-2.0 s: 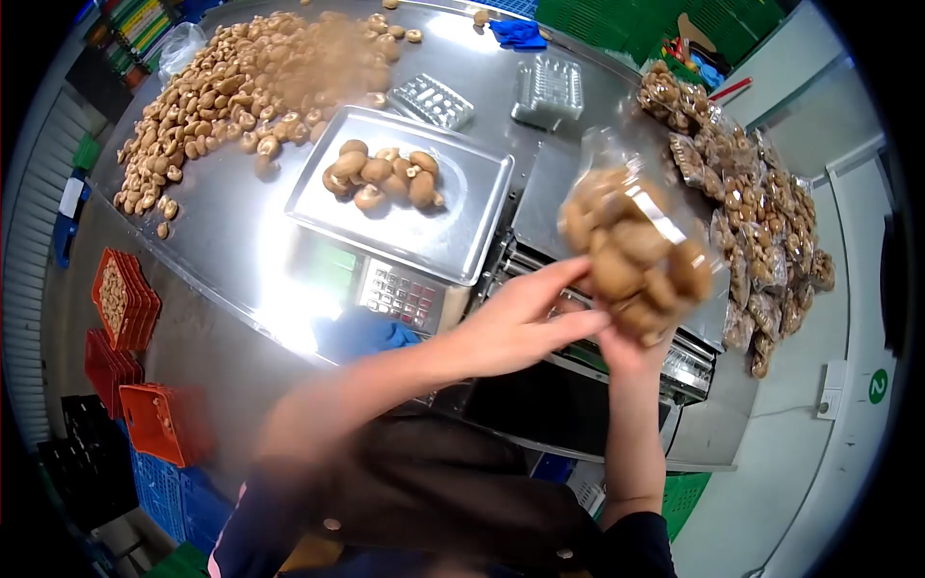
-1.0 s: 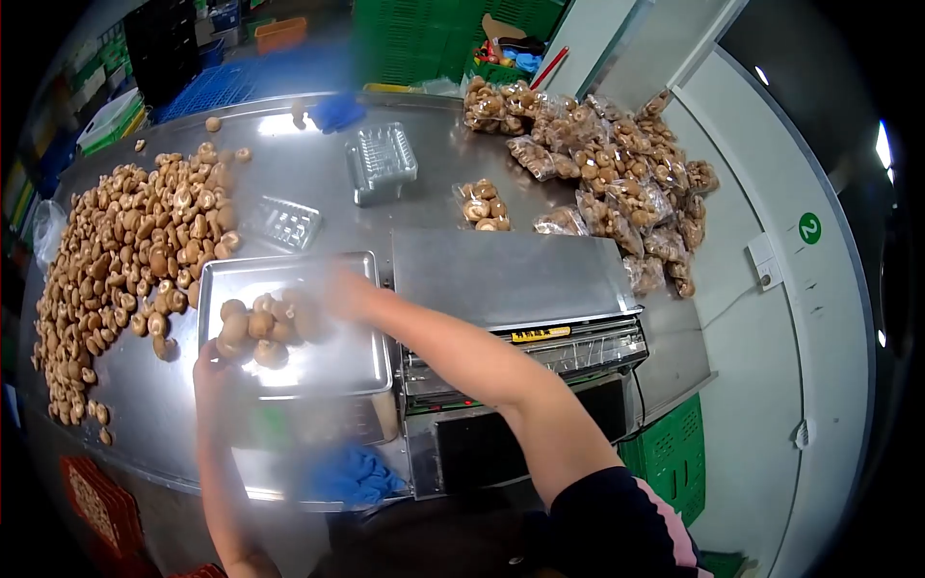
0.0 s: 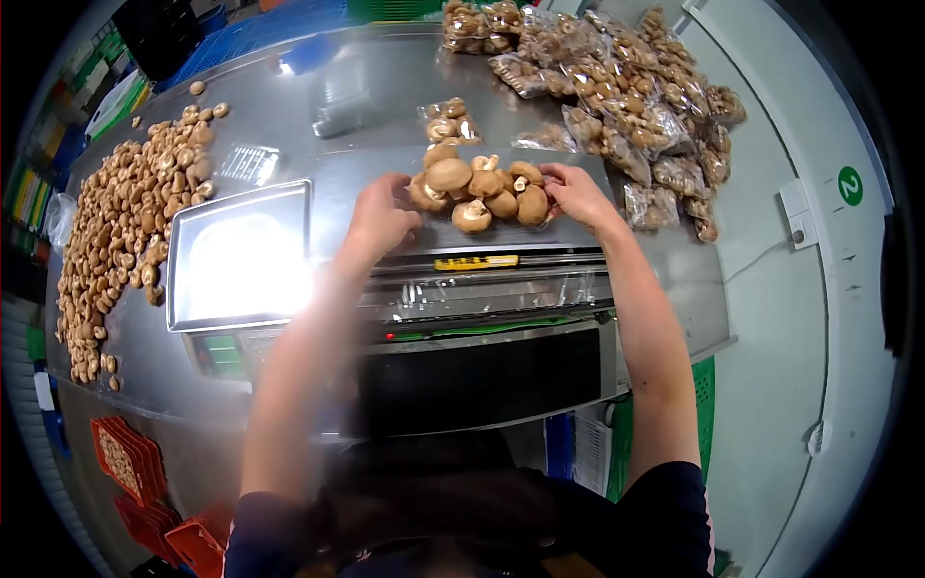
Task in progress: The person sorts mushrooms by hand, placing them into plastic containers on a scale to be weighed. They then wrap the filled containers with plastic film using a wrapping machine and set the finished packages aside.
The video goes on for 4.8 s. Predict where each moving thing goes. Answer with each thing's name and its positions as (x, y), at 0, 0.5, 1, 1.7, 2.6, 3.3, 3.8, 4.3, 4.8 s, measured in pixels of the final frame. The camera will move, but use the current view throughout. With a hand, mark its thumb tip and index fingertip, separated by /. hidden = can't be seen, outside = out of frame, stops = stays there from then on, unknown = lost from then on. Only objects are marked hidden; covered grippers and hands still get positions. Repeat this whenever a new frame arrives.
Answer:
clear tray filled with mushrooms: (480, 191) (501, 196) (501, 196) (500, 367) (447, 469) (462, 523) (767, 37) hidden hidden
sheet of clear wrapping film: (484, 295) (485, 292) (501, 185) (477, 362) (436, 467) (439, 500) (757, 35) hidden hidden
left hand: (411, 222)/(405, 185) (357, 288)/(395, 254) (304, 142)/(323, 131) (431, 392)/(417, 368) (414, 455)/(416, 455) (478, 509)/(494, 512) (356, 427)/(370, 424) (179, 394)/(178, 384) (119, 393)/(110, 396)
right hand: (542, 186)/(529, 174) (608, 267)/(591, 251) (677, 164)/(661, 144) (559, 345)/(560, 346) (455, 449)/(454, 467) (510, 502)/(482, 479) (742, 130)/(699, 111) (322, 207)/(335, 223) (162, 245)/(161, 229)

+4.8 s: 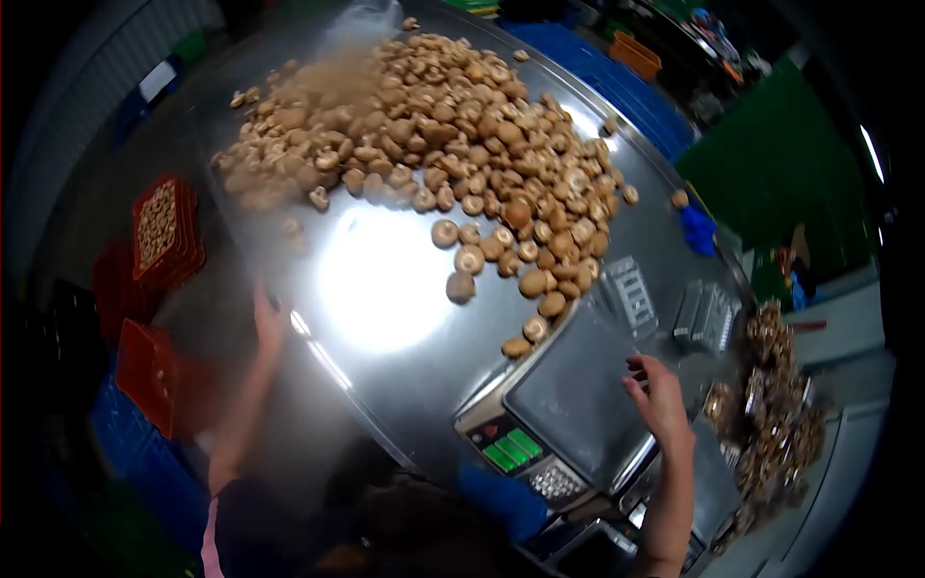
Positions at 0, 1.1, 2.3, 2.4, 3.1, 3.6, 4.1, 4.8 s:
heap of loose brown mushrooms: (441, 152) (362, 138) (398, 214) (401, 222) (464, 224) (401, 177) (414, 197) (405, 141)
left hand: (288, 295)/(267, 276) (232, 103)/(238, 97) unknown
right hand: (626, 382)/(631, 360) (303, 54)/(313, 56) unknown

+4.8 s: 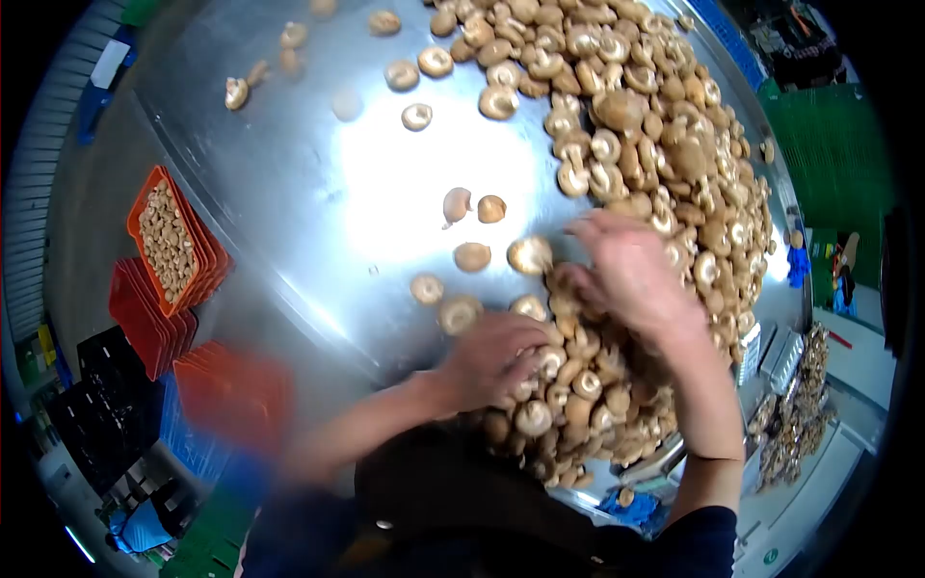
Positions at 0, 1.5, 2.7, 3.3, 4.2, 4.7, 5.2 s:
clear ribbed plastic tray: (747, 354) (747, 354) (747, 354) (747, 354) (747, 354) (746, 346) (731, 331)
heap of loose brown mushrooms: (636, 238) (623, 243) (665, 362) (678, 439) (690, 343) (679, 307) (660, 295)
left hand: (525, 356)/(529, 326) (643, 257)/(627, 188) (369, 346)/(379, 346) (351, 495)/(310, 474) (620, 447)/(632, 425) (624, 454)/(640, 431) (621, 451)/(626, 438)
right hand: (583, 269)/(583, 244) (634, 256)/(629, 203) (587, 451)/(591, 439) (672, 489)/(690, 485) (630, 460)/(628, 445) (749, 391)/(769, 377) (734, 376)/(763, 353)

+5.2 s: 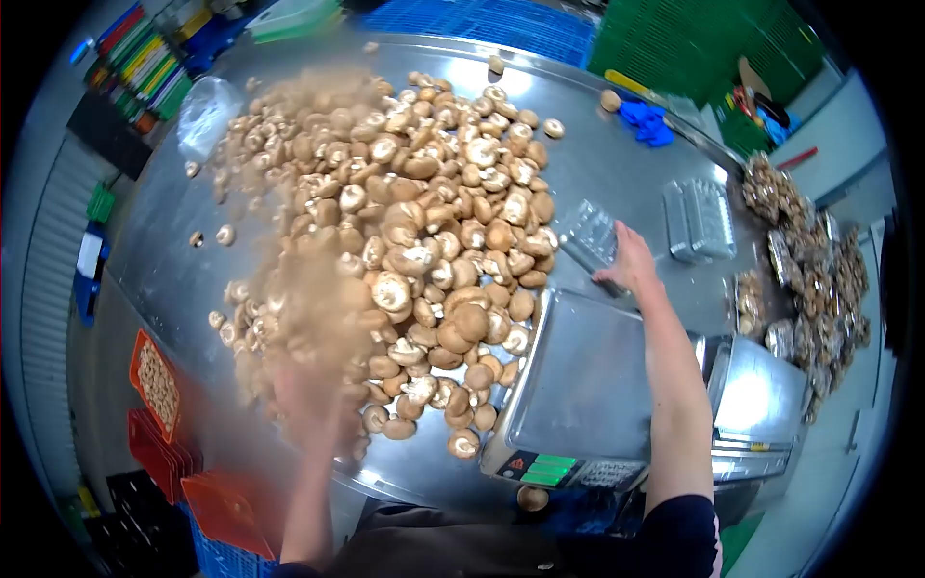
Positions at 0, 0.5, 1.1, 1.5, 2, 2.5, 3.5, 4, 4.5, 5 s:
clear ribbed plastic tray: (596, 243) (595, 238) (461, 425) (433, 480) (421, 429) (415, 384) (597, 396) (607, 408) (610, 416) (600, 403)
heap of loose brown mushrooms: (390, 253) (374, 270) stops
left hand: (335, 394)/(293, 363) (330, 436)/(293, 406) (393, 484)/(391, 451) (381, 516)/(383, 505) (369, 459)/(375, 446) (363, 416)/(358, 390) (545, 426)/(544, 402) (566, 429)/(571, 406) (605, 433)/(608, 401) (618, 422)/(619, 399)
right hand: (598, 278)/(619, 224) (601, 277)/(624, 230) (508, 440)/(512, 431) (457, 506)/(464, 476) (454, 451)/(451, 440) (443, 388)/(441, 378) (645, 433)/(660, 411) (648, 451)/(673, 427) (632, 443)/(646, 417) (639, 415)/(648, 389)

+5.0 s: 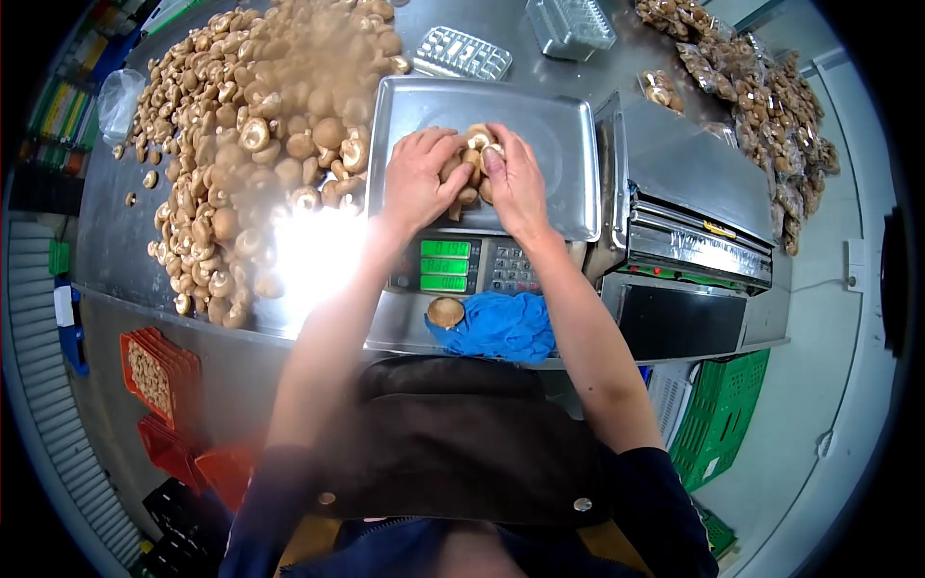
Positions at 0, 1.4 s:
left hand: (470, 166)/(463, 144) (310, 262)/(302, 247)
right hand: (490, 151)/(498, 129) (453, 336)/(437, 313)

